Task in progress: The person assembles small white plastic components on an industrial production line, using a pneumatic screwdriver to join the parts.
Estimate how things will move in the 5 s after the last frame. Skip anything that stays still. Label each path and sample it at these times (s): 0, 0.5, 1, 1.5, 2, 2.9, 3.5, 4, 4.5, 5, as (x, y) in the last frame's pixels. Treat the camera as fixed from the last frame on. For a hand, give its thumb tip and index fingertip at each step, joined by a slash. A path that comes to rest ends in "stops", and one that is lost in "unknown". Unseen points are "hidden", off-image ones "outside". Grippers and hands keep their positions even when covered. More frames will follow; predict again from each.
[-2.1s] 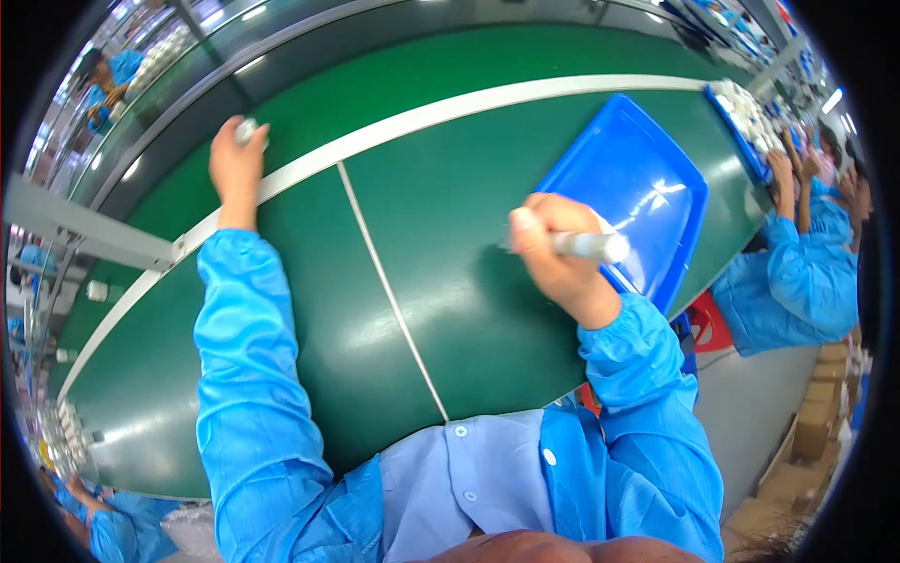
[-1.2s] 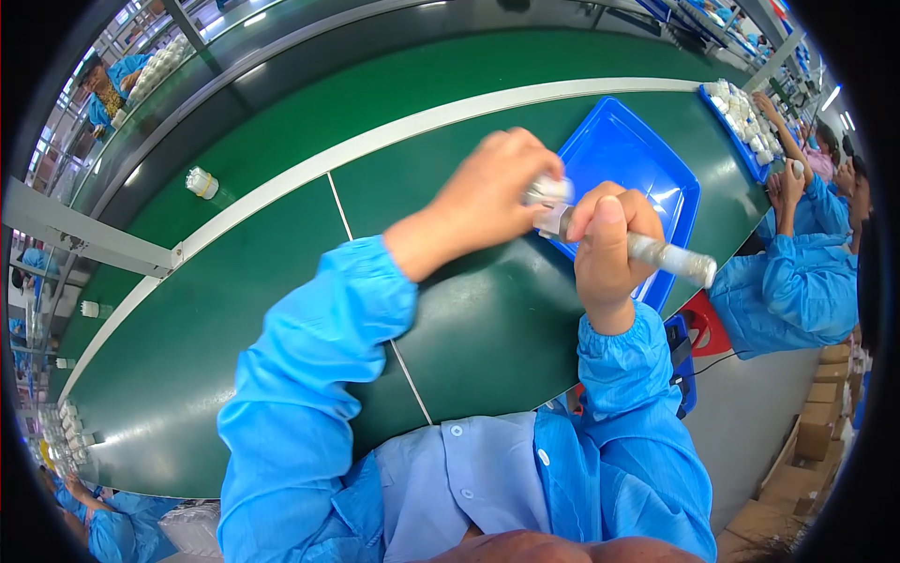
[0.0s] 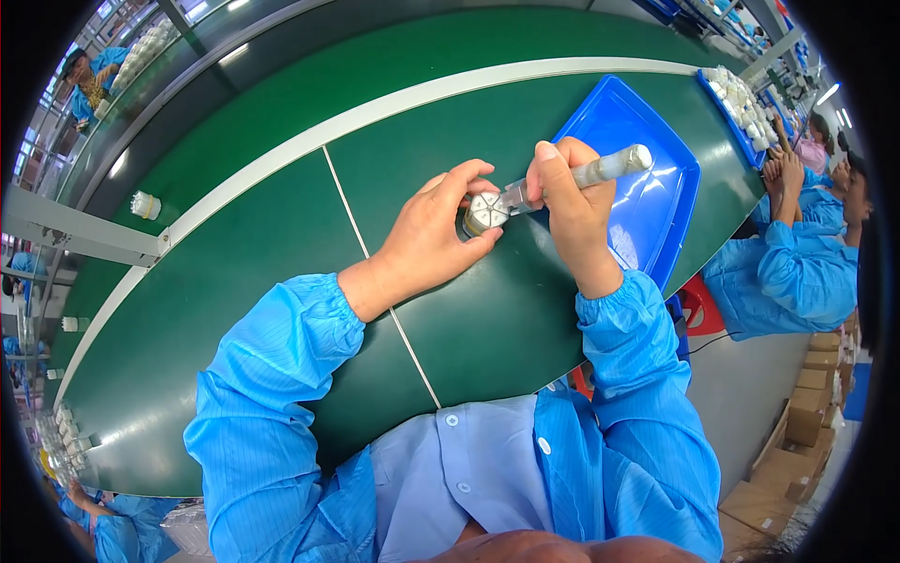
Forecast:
grey metal hand tool: (577, 177) (565, 179) (564, 176) (566, 169) (579, 174) (575, 171) (599, 174) (543, 206) (665, 255) (618, 201)
white cylindrical plastic component: (487, 213) (487, 209) (482, 208) (480, 207) (485, 210) (481, 208) (417, 125) (203, 184) (123, 228) (123, 228)
white cylindrical plastic component: hidden hidden hidden hidden (665, 228) (665, 228) (665, 228) (665, 228) (685, 221) (478, 194)
left hand: (494, 235)/(489, 167) (493, 229)/(489, 169) (488, 228)/(489, 165) (487, 229)/(489, 163) (491, 232)/(491, 164) (489, 234)/(495, 159) (421, 150)/(415, 94) (257, 99)/(224, 88) (700, 246)/(697, 273) (485, 218)/(477, 176)
right hand: (542, 146)/(549, 186) (529, 148)/(541, 188) (526, 148)/(538, 186) (529, 142)/(541, 182) (542, 142)/(553, 182) (543, 141)/(553, 180) (543, 144)/(549, 182) (487, 181)/(521, 210) (649, 203)/(635, 220) (587, 157)/(583, 186)

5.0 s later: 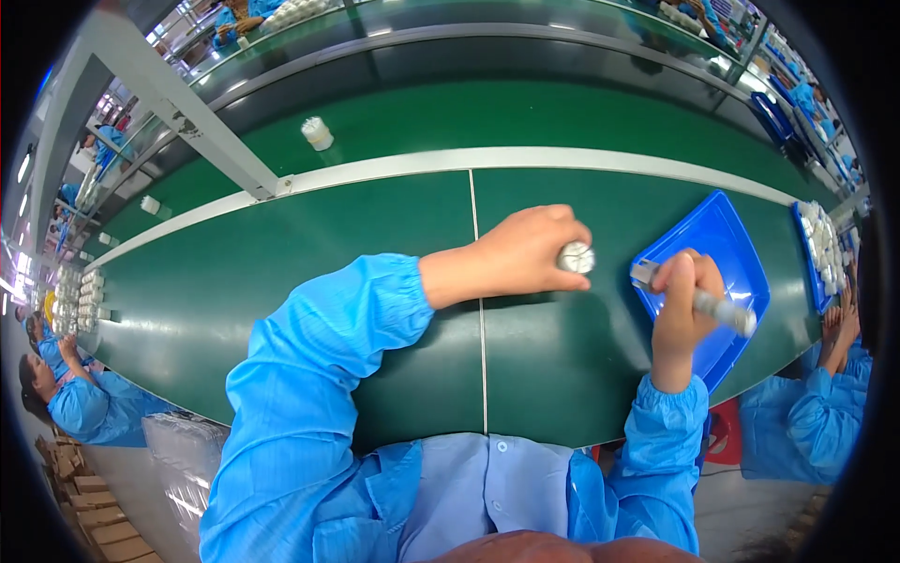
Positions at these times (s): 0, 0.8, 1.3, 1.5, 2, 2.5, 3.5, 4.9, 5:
grey metal hand tool: (692, 297) (646, 262) (672, 271) (655, 267) stops
white cylindrical plastic component: (575, 258) (579, 280) (582, 288) (560, 278) (568, 281) (566, 277) (573, 277) (581, 274) (582, 273)
left hand: (580, 280)/(585, 242) (577, 306)/(580, 265) (582, 307)/(591, 275) (564, 298)/(575, 248) (568, 303)/(587, 246) (564, 298)/(579, 242) (557, 298)/(580, 240) (561, 297)/(586, 237) (560, 295)/(588, 235)
right hand: (679, 254)/(668, 277) (618, 232)/(620, 264) (671, 238)/(664, 268) (636, 231)/(633, 263) (617, 240)/(621, 272) (626, 232)/(627, 270) (634, 235)/(632, 271) (630, 233)/(631, 269) (624, 233)/(627, 268)

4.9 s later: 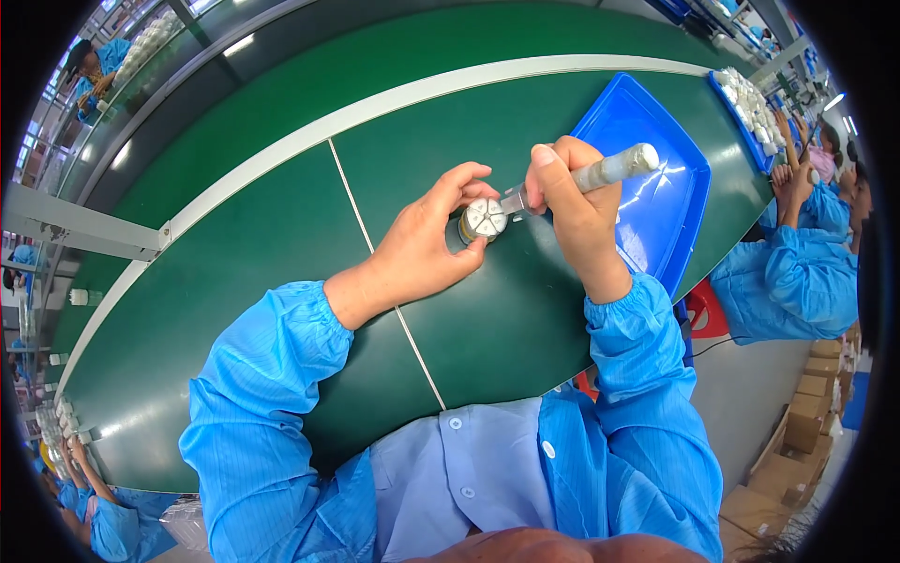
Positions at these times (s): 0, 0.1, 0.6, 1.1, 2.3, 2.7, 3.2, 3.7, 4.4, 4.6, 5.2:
grey metal hand tool: (579, 180) (573, 181) (561, 172) (592, 166) (606, 264) (616, 218) (582, 200) (596, 182) (586, 180) (576, 179) (579, 177)
white cylindrical plastic component: (484, 220) (483, 220) (477, 221) (467, 211) (151, 177) stops
white cylindrical plastic component: (616, 154) (616, 154) (616, 154) hidden hidden (487, 200) (491, 216) stops
left hand: (480, 242)/(487, 168) (478, 240)/(488, 164) (477, 241)/(495, 162) (467, 220)/(471, 152) (608, 211)/(623, 202) (488, 225)/(494, 176) (507, 247)/(497, 198) (498, 235)/(499, 168) (501, 236)/(498, 173) (501, 235)/(500, 166) (498, 235)/(495, 164)
right hand: (535, 150)/(550, 190) (529, 152)/(545, 190) (517, 148)/(536, 184) (558, 134)/(567, 175) (567, 221)/(573, 244) (569, 174)/(580, 210) (535, 166)/(551, 204) (557, 147)/(567, 192) (550, 145)/(558, 188) (536, 150)/(550, 191) (539, 148)/(553, 189)

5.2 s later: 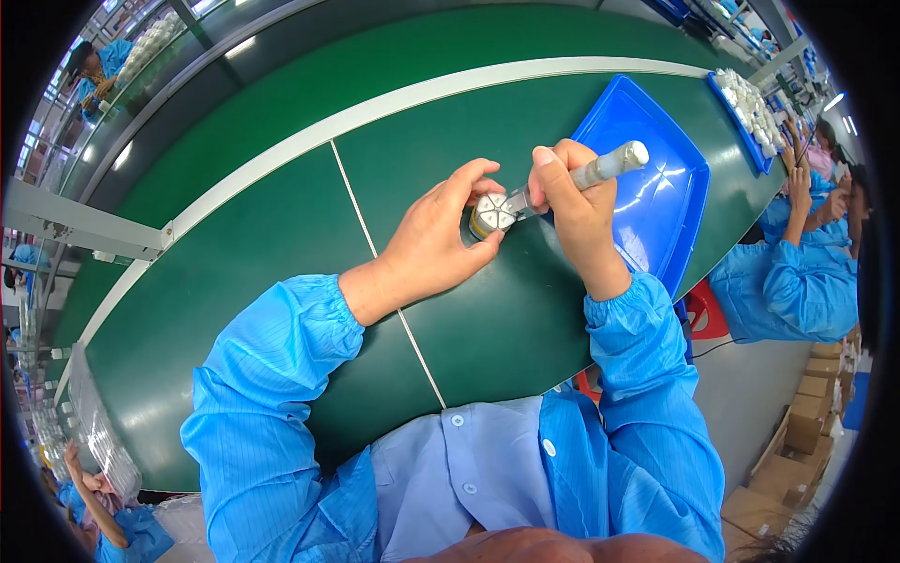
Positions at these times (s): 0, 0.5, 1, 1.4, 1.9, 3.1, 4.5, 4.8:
grey metal hand tool: (577, 179) (582, 178) (592, 177) (571, 167) (551, 200) (678, 254) (568, 184) (566, 190)
white cylindrical plastic component: (492, 214) (494, 216) (493, 215) (493, 214) (237, 107) (136, 218) stops
white cylindrical plastic component: hidden hidden hidden (634, 115) (634, 115) (680, 163) (480, 223) (482, 221)
left hand: (497, 237)/(494, 167) (492, 236)/(495, 166) (493, 237)/(495, 156) (486, 236)/(507, 158) (254, 103)/(236, 88) (662, 173)/(671, 138) (492, 246)/(485, 174) (487, 240)/(482, 168)
right hand: (537, 151)/(551, 191) (547, 147)/(558, 189) (553, 146)/(564, 188) (533, 143)/(546, 180) (504, 172)/(526, 207) (670, 209)/(644, 223) (529, 153)/(541, 193) (522, 159)/(536, 196)

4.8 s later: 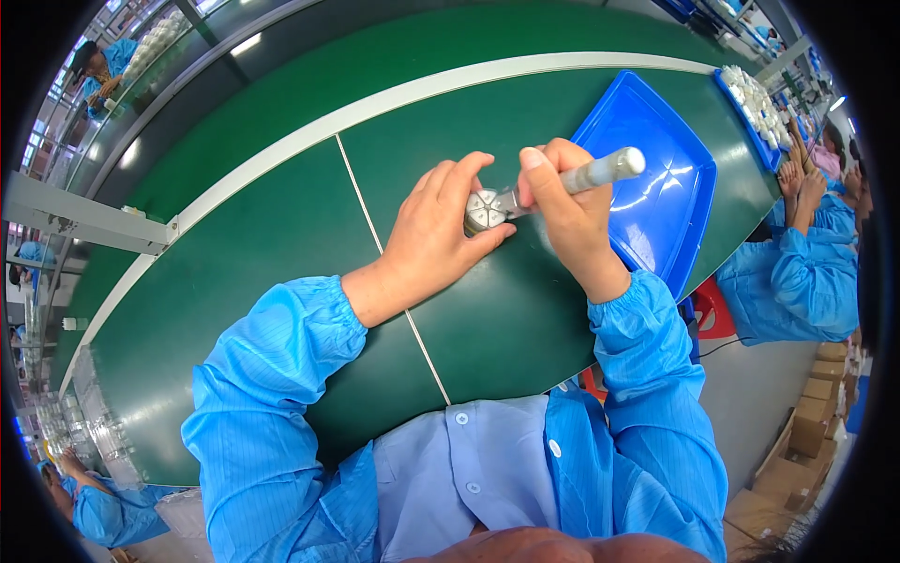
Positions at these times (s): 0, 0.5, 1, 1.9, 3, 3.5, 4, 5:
grey metal hand tool: (571, 182) (575, 173) (577, 172) (579, 176) (582, 171) (601, 171) (537, 194) (673, 218)
white cylindrical plastic component: (484, 211) (488, 212) (491, 213) (490, 210) (496, 215) (467, 174) (229, 116) (140, 212)
white cylindrical plastic component: hidden hidden hidden hidden (672, 134) (672, 134) (672, 134) (577, 131)
left hand: (491, 233)/(486, 160) (498, 236)/(496, 165) (497, 238)/(495, 166) (494, 239)/(491, 162) (487, 238)/(502, 161) (454, 193)/(461, 123) (242, 110)/(217, 100) (579, 165)/(575, 121)
right hand: (527, 150)/(541, 188) (532, 147)/(547, 185) (537, 145)/(550, 186) (539, 146)/(553, 184) (539, 145)/(554, 182) (555, 137)/(562, 176) (488, 175)/(520, 202) (647, 161)/(634, 196)

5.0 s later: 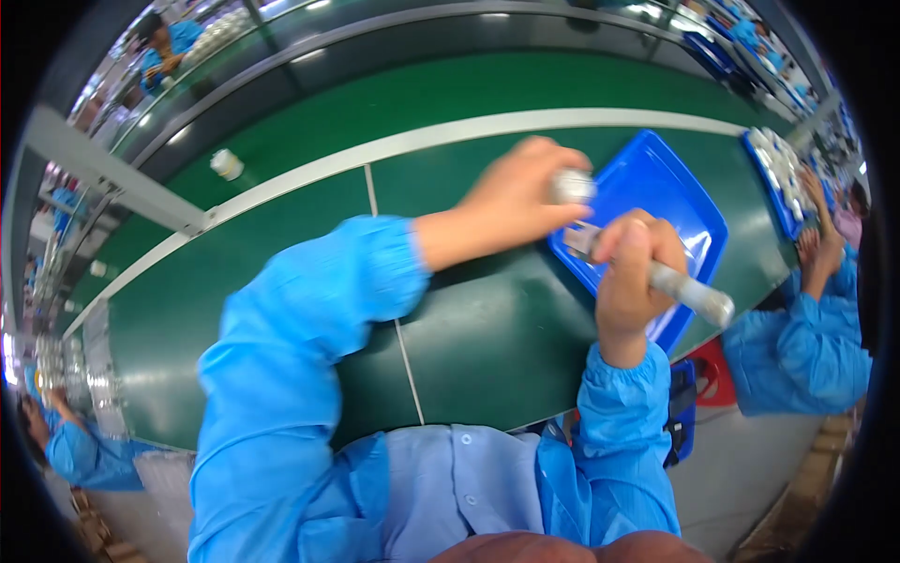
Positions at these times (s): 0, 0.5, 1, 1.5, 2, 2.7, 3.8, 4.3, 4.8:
grey metal hand tool: (650, 274) (573, 239) (576, 237) (568, 234) (571, 233) (570, 233) (594, 225) (509, 291) (580, 322)
white cylindrical plastic component: (571, 187) (471, 255) (470, 256) (473, 256) (468, 256) (470, 258) (436, 225) (273, 136) (235, 158)
left hand: (581, 220)/(583, 177) (502, 286)/(495, 237) (498, 279)/(497, 227) (499, 276)/(506, 233) (496, 281)/(501, 216) (497, 281)/(501, 210) (470, 218)/(482, 190) (285, 126)/(265, 118) (569, 255)/(594, 233)
right hand: (629, 218)/(615, 251) (536, 204)/(546, 244) (537, 203)/(547, 243) (530, 203)/(542, 243) (538, 202)/(548, 241) (536, 202)/(547, 242) (573, 189)/(572, 227) (468, 259)/(496, 280) (543, 280)/(552, 296)

